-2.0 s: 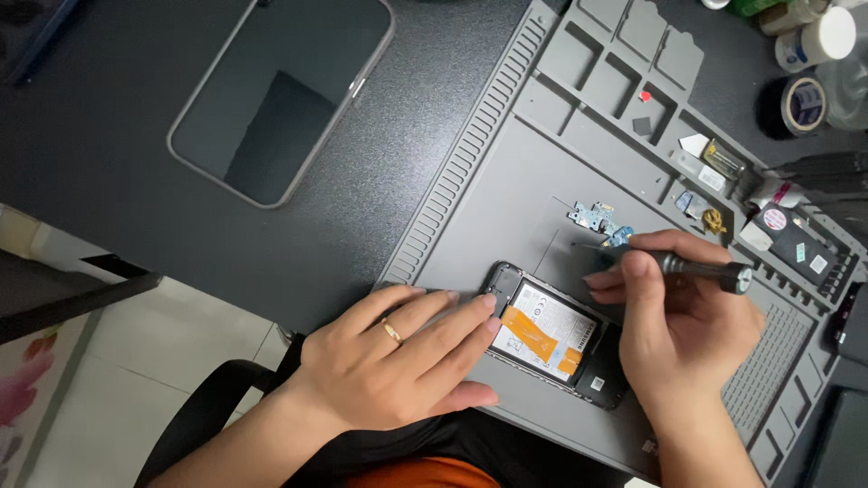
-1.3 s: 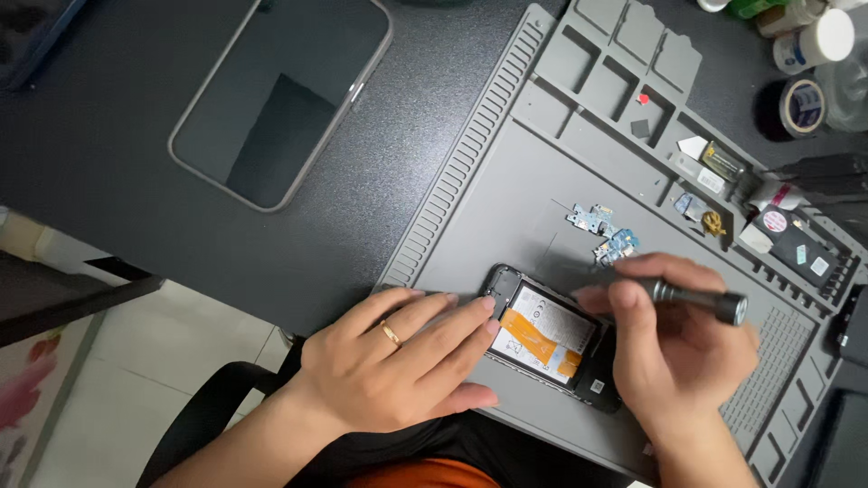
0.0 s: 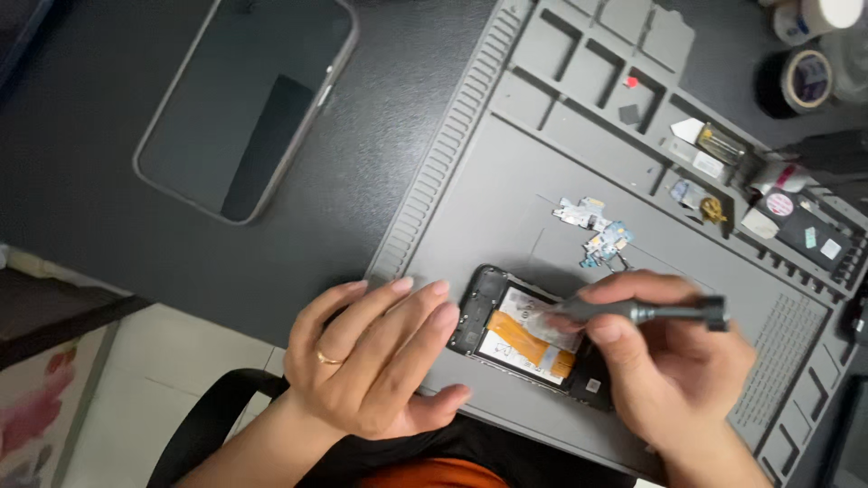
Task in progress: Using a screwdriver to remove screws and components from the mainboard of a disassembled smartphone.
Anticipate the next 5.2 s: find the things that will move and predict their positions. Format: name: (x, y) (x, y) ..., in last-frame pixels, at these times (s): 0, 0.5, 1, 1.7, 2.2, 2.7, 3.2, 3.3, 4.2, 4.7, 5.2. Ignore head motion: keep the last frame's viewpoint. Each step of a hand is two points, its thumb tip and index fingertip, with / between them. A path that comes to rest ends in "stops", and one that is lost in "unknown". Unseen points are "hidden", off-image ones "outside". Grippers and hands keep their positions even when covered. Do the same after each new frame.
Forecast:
grey precision screwdriver: (627, 312) outside outside outside outside outside outside outside outside stops
left hand: (464, 404)/(451, 317) (484, 369)/(487, 312) (812, 292)/(835, 210) (801, 263)/(806, 249) (810, 275)/(817, 266) (765, 248)/(762, 241) (763, 251)/(762, 246) (758, 249)/(756, 245) (725, 236)/(730, 231) (721, 235)/(723, 230) (713, 237)/(720, 231)
right hand: (603, 320)/(600, 304) outside/(821, 245) outside outside outside/(863, 237) (857, 252)/(833, 233) outside/(836, 233) outside/(838, 234) (850, 259)/(829, 230) stops

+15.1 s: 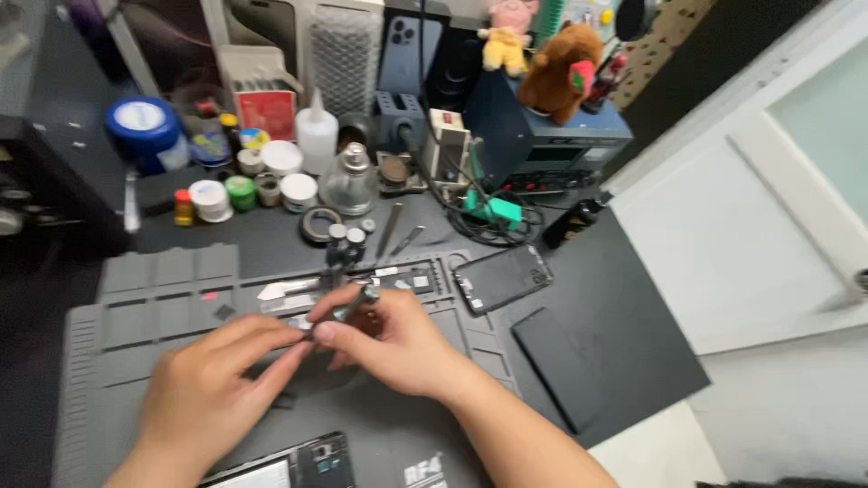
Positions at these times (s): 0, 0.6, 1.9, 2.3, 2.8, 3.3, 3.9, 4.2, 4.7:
grey precision screwdriver: (343, 312) (345, 309) (344, 309) (345, 306) (389, 277) (427, 368) (418, 473) (411, 453) (422, 419)
left hand: (304, 350)/(304, 340) (303, 348)/(304, 340) (303, 350)/(303, 340) (307, 346)/(304, 320) (233, 322)/(245, 290) (195, 308)/(204, 279) (209, 320)/(225, 293) (113, 436)/outside outside
right hand: (325, 334)/(319, 325) (323, 336)/(316, 328) (322, 335)/(315, 326) (327, 330)/(322, 318) (367, 290)/(359, 287) (418, 374)/(414, 369) (407, 485)/(405, 471) (413, 458)/(404, 459) (420, 419)/(409, 425)

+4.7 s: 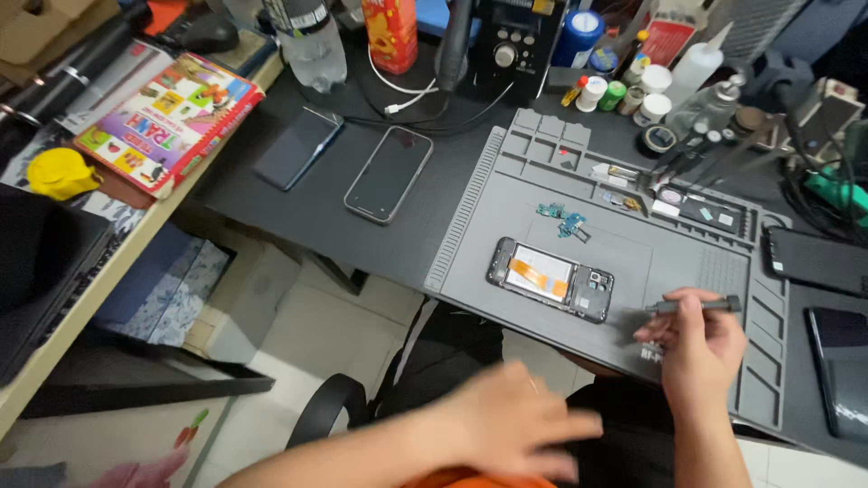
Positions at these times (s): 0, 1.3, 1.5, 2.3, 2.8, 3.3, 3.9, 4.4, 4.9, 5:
grey precision screwdriver: (689, 306) (701, 311) (702, 322) (650, 336) (639, 327) hidden hidden hidden hidden hidden
left hand: (566, 468)/(593, 422) (466, 438)/(473, 406) (509, 436)/(541, 401) (569, 306)/(586, 279) (574, 321)/(588, 280) (573, 322)/(584, 301) (568, 322)/(583, 301) (573, 326)/(578, 309) (572, 324)/(580, 309) (572, 323)/(588, 305)
right hand: (689, 303)/(672, 307) (709, 307)/(691, 320) (709, 318)/(695, 327) (627, 334)/(626, 328) (616, 327)/(614, 320) (593, 298)/(611, 295) (609, 312)/(598, 300) (616, 313)/(593, 297) (624, 319)/(612, 312) (614, 319)/(616, 322)

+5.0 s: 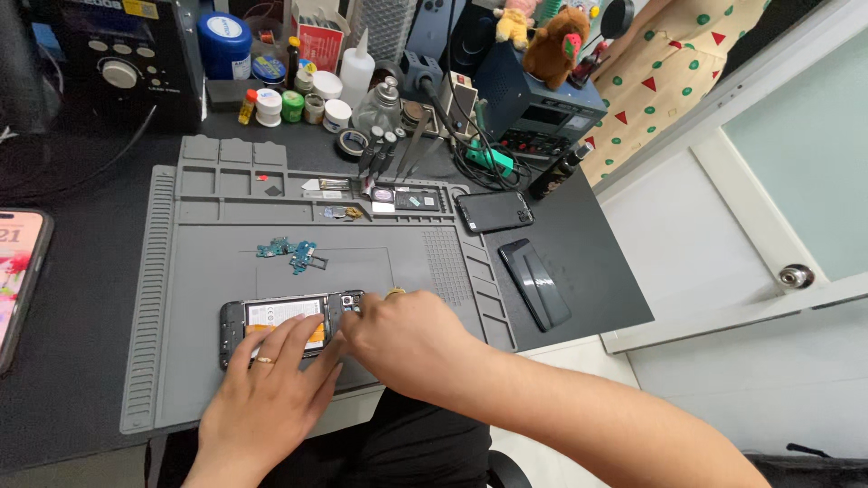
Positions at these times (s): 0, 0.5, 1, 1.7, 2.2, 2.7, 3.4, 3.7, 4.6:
left hand: (334, 367)/(340, 341) (333, 368)/(340, 340) (334, 368)/(335, 349) (334, 366)/(339, 343) (334, 371)/(338, 337) (287, 372)/(273, 315) (271, 385)/(273, 308) (298, 384)/(287, 320) (332, 384)/(329, 318)
right hand: (370, 340)/(373, 343) (380, 345)/(366, 344) (347, 352)/(361, 341) (346, 353)/(365, 342) (372, 297)/(384, 300) (393, 293)/(393, 290) (400, 298)/(401, 291) (391, 296)/(394, 294) (395, 292)/(398, 289)

